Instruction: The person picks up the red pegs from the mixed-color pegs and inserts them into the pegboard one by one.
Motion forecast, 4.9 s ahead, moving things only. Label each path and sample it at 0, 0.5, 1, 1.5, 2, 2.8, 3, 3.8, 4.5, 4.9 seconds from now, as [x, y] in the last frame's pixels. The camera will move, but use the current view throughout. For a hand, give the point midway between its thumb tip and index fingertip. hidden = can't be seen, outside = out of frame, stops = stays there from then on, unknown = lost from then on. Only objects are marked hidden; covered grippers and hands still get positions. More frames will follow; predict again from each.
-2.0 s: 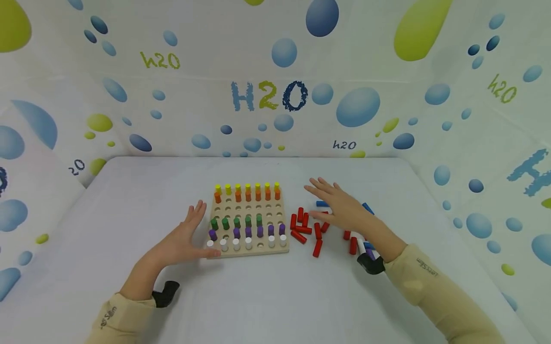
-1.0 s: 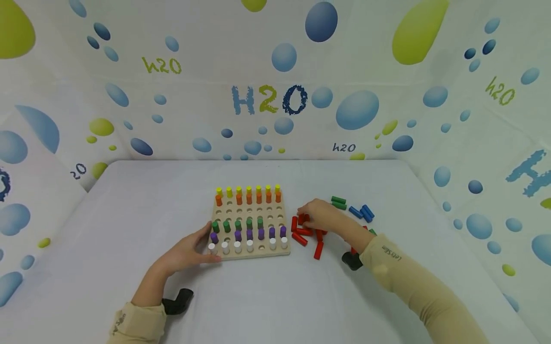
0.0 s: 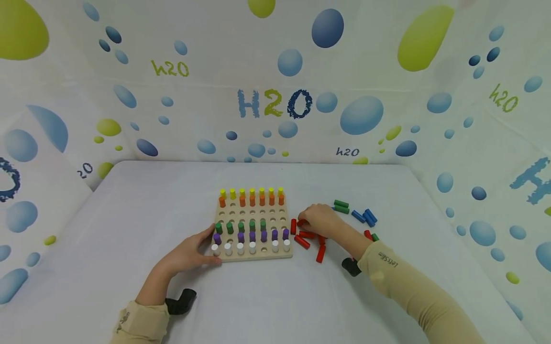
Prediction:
red cylindrical peg: [301, 223] [294, 205] [271, 201] [250, 203] [234, 201] [222, 204] [222, 204] [221, 208] stops
right hand: [294, 226] [285, 208] [263, 204] [241, 207] [226, 205] [215, 206] [215, 207] [214, 209] [215, 208] [219, 207]

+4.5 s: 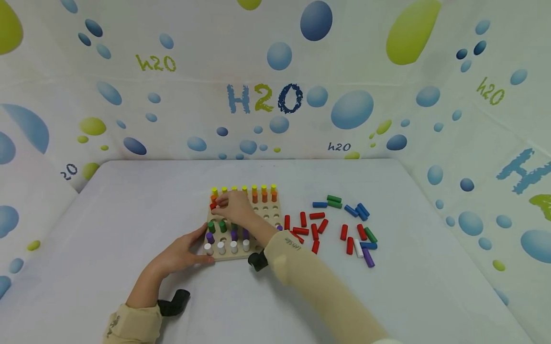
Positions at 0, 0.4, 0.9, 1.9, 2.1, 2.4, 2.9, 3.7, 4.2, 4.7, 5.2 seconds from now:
right hand: [207, 207] [211, 206] [225, 205] [264, 212] [270, 210] [284, 207] [292, 208] [296, 224] [297, 228] [294, 219] [297, 211]

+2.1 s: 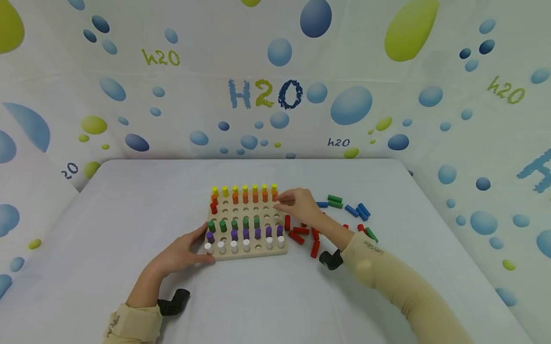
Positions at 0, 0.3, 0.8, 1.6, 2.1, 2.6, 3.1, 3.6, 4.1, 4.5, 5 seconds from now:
red cylindrical peg: [304, 225] [304, 225] [304, 225] [302, 214] [303, 217] [301, 210] [302, 205] [294, 201] [277, 199] [264, 197] [248, 198]
right hand: [269, 203] [282, 201] [290, 202] [294, 217] [295, 221] [293, 212] [295, 205] [287, 200] [270, 198] [256, 197] [240, 198]

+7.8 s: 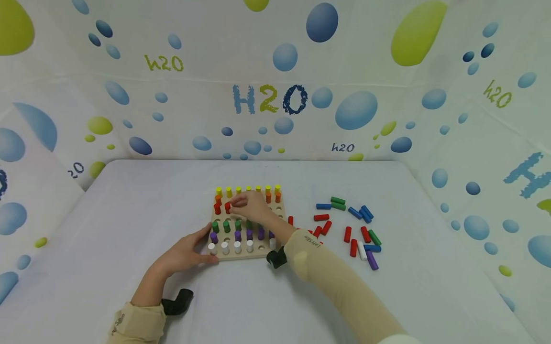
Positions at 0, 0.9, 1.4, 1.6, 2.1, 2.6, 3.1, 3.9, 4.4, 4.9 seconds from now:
right hand: [223, 207] [247, 205] [267, 202] [274, 202] [287, 204] [301, 207] [308, 211] [310, 218] [311, 217] [313, 212]

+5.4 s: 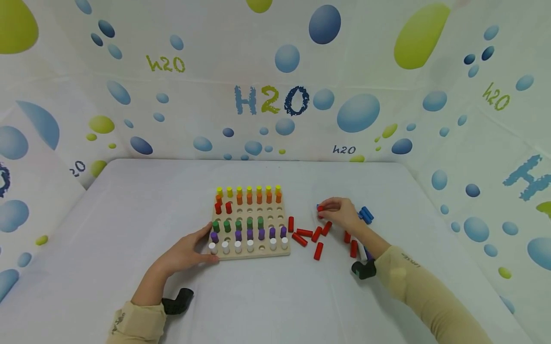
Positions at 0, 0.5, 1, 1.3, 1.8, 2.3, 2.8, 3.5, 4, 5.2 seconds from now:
red cylindrical peg: [321, 208] [307, 207] [293, 207] [286, 207] [273, 207] [262, 207] [252, 206] [242, 205] stops
right hand: [312, 209] [300, 206] [285, 206] [279, 206] [266, 207] [254, 208] [244, 208] [234, 206] [231, 204] [236, 205]

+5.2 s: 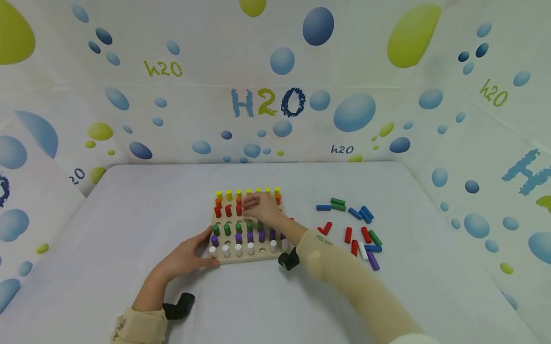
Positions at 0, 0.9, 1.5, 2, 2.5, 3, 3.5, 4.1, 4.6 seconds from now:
red cylindrical peg: [327, 228] [327, 228] [327, 228] [327, 230] [328, 230] [328, 227] [329, 225] [327, 219] [324, 210]
right hand: [236, 208] [289, 211] [312, 220] [316, 234] [318, 235] [317, 230] [318, 228] [318, 220] [317, 207]

